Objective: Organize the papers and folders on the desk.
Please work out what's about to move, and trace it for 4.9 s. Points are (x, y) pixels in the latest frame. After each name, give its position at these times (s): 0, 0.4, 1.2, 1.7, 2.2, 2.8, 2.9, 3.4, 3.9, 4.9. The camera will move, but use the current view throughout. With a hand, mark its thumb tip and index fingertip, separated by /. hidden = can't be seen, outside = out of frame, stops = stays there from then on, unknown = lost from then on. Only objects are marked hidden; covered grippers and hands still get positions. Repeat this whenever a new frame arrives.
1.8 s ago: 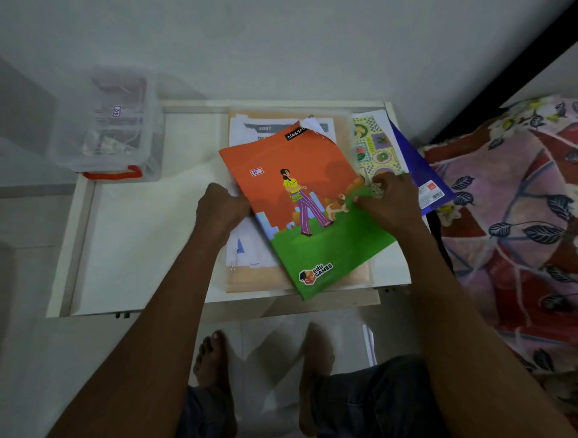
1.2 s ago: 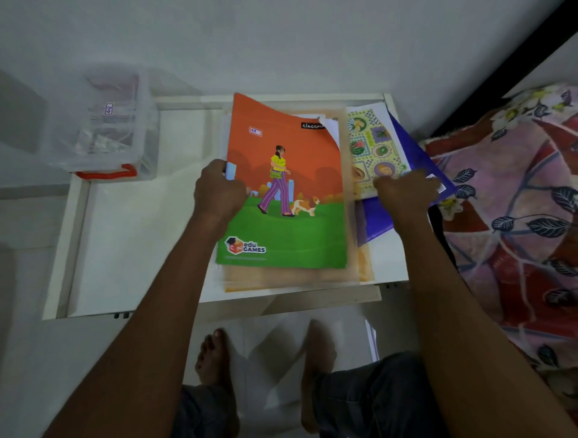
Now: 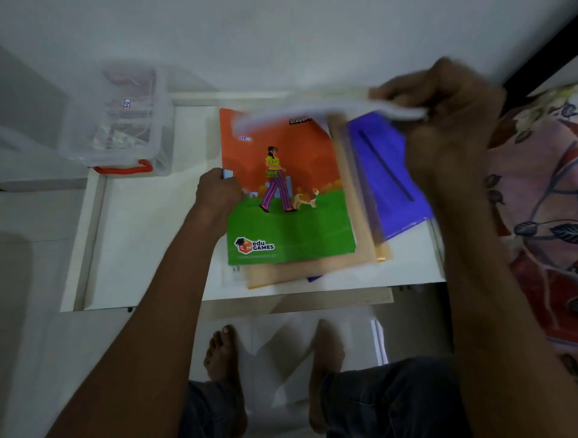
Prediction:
orange and green notebook: (287, 188) (255, 202) (269, 162) (278, 134) (335, 149) (342, 145) (325, 145) (241, 147) (234, 146) (220, 145)
fruit-patterned notebook: (330, 107) (315, 167) (303, 168) (281, 208) (284, 198) (290, 196) (292, 196) (298, 194) (283, 181) (293, 184)
white printed papers: hidden hidden hidden (269, 117) (287, 113) (288, 114) (288, 114) (288, 114) hidden hidden
translucent orange folder: (303, 268) (301, 269) (326, 106) (326, 106) (326, 106) (326, 106) (326, 106) (326, 106) (306, 267) (331, 262)
blue plastic folder: (387, 176) (387, 176) (387, 176) (387, 176) (387, 176) (387, 176) (387, 176) (387, 176) (387, 176) (409, 156)
left hand: (244, 192)/(244, 180) (239, 176)/(241, 181) (224, 151)/(251, 175) (236, 171)/(249, 172) (248, 183)/(243, 188) (253, 174)/(236, 182) (258, 177)/(236, 167) (268, 180)/(251, 170) (248, 178)/(231, 172) (265, 191)/(252, 182)
right hand: (384, 108)/(396, 106) (374, 206)/(364, 200) (350, 169)/(364, 163) (314, 195)/(324, 171) (331, 196)/(346, 185) (328, 205)/(354, 199) (329, 204)/(353, 202) (332, 190)/(360, 185) (314, 191)/(321, 161) (408, 198)/(415, 200)

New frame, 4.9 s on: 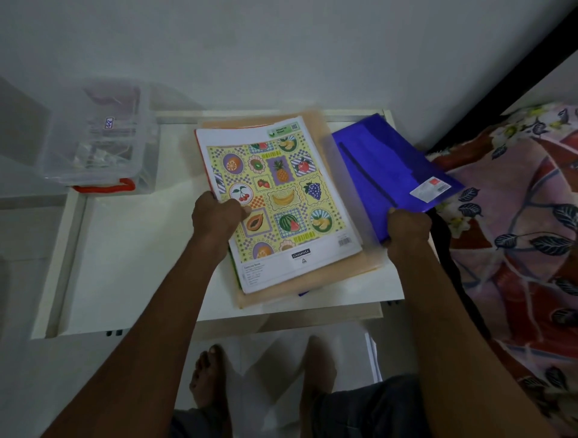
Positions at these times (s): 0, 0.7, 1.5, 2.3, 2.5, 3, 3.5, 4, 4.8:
orange and green notebook: (204, 163) (221, 175) (241, 190) (218, 86) (183, 65) (199, 107) (260, 169) (281, 182) (283, 189)
fruit-patterned notebook: (278, 200) (279, 218) (303, 222) (330, 115) (304, 149) (312, 148) (323, 202) (340, 207) (343, 202)
white printed papers: hidden hidden hidden hidden (320, 27) (324, 24) (309, 120) (323, 128) (325, 124)
translucent orange folder: (316, 280) (288, 318) (305, 313) (479, 78) (466, 54) (466, 44) (256, 133) (273, 146) (275, 152)
blue plastic folder: (390, 173) (368, 256) (319, 326) hidden hidden hidden (389, 162) (399, 164) (405, 189)
left hand: (250, 208)/(237, 200) (241, 218)/(237, 201) (280, 213)/(254, 215) (274, 151)/(242, 123) (269, 179)/(235, 142) (269, 183)/(241, 152) (291, 199)/(266, 191) (319, 220)/(271, 187) (311, 227)/(287, 218)
right hand: (392, 213)/(399, 215) (364, 204)/(359, 203) (330, 213)/(354, 212) (364, 147)/(403, 136) (338, 175)/(380, 142) (334, 182)/(371, 157) (357, 193)/(388, 193) (374, 205)/(415, 199) (363, 264)/(391, 262)

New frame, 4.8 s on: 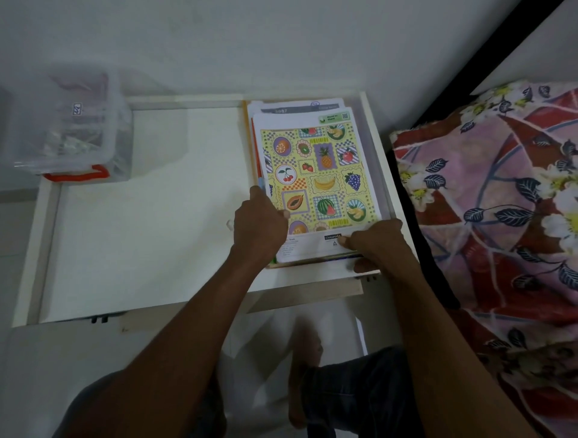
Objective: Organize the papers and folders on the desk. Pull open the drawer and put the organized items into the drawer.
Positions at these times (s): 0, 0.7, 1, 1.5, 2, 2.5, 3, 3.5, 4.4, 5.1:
orange and green notebook: (259, 172) (261, 191) stops
translucent orange folder: (249, 135) (257, 197) stops
blue plastic folder: (376, 167) (350, 256) stops
light wooden drawer: (294, 295) (260, 309) (241, 312) (243, 309) (252, 327) (253, 336) (254, 352) (254, 353) (251, 352) (243, 358)
left hand: (288, 208)/(264, 200) (221, 295)/(229, 298) (210, 339)/(215, 341) (209, 316)/(212, 316) (207, 366)/(213, 365) (187, 388)/(190, 385) (190, 403)/(200, 406) (203, 401)/(199, 402) (157, 409)/(150, 374) (89, 412)/(73, 407)
right hand: (338, 241)/(364, 238) (273, 326)/(269, 329) (263, 320)/(259, 318) (276, 326)/(290, 321) (270, 340)/(279, 336) (264, 384)/(262, 381) (262, 411)/(261, 408) (264, 412)/(262, 420) (325, 367)/(335, 338) (387, 330)/(400, 318)

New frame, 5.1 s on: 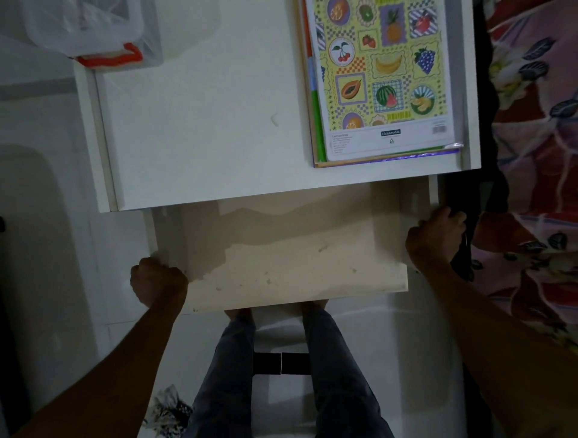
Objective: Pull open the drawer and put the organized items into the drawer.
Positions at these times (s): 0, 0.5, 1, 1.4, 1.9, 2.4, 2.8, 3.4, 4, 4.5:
orange and green notebook: (312, 74) (312, 74) (311, 72) (311, 79) (281, 227) (273, 329) (286, 244) (292, 224) (293, 209) (268, 257)
fruit-patterned notebook: (384, 68) (384, 68) (380, 59) (375, 68) (337, 208) (327, 317) (335, 244) (335, 227) (336, 227) (351, 221)
white printed papers: hidden hidden outside outside (320, 106) (315, 236) hidden hidden hidden hidden
translucent orange folder: (306, 77) (306, 77) (300, 5) (293, 4) (255, 112) hidden hidden hidden hidden hidden
blue plastic folder: (406, 155) (406, 155) (408, 160) (409, 163) (404, 143) (371, 274) (385, 212) hidden hidden hidden
light wooden drawer: (291, 246) (266, 242) stops
left hand: (173, 276)/(161, 273) (252, 253)/(224, 231) (331, 124)/(311, 118) (347, 101)/(326, 107) (314, 256)/(304, 233) (298, 350)/(287, 318) (314, 272)/(298, 263) (314, 257)/(292, 235) (315, 245)/(302, 226) (218, 192)/(230, 186)
right hand: (425, 229)/(441, 219) (374, 236)/(409, 204) (424, 98)/(454, 78) (402, 86)/(449, 72) (387, 210)/(405, 208) (359, 322)/(369, 316) (366, 245)/(380, 242) (370, 235)/(392, 219) (360, 241)/(384, 218) (275, 202)/(272, 188)

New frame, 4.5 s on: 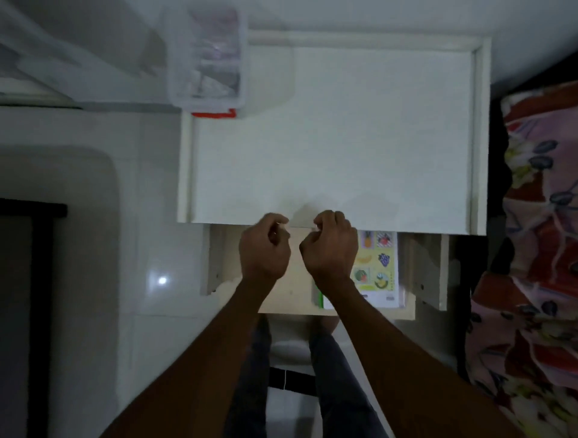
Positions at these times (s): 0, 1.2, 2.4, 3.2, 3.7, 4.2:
clear plastic box with red handle: (210, 61) (227, 135) (250, 245) (242, 233) stops
light wooden drawer: (298, 275) (298, 275) (298, 275) (298, 275) (301, 267) (306, 261)
left hand: (280, 225)/(287, 221) (204, 179)/(187, 182) (232, 275)/(221, 265) (242, 272)/(215, 254) (264, 320)/(265, 321) (283, 303)/(284, 301)
right hand: (318, 238)/(317, 226) (245, 165)/(255, 154) (268, 265)/(275, 253) (252, 258)/(273, 245) (300, 325)/(302, 321) (321, 310)/(323, 305)

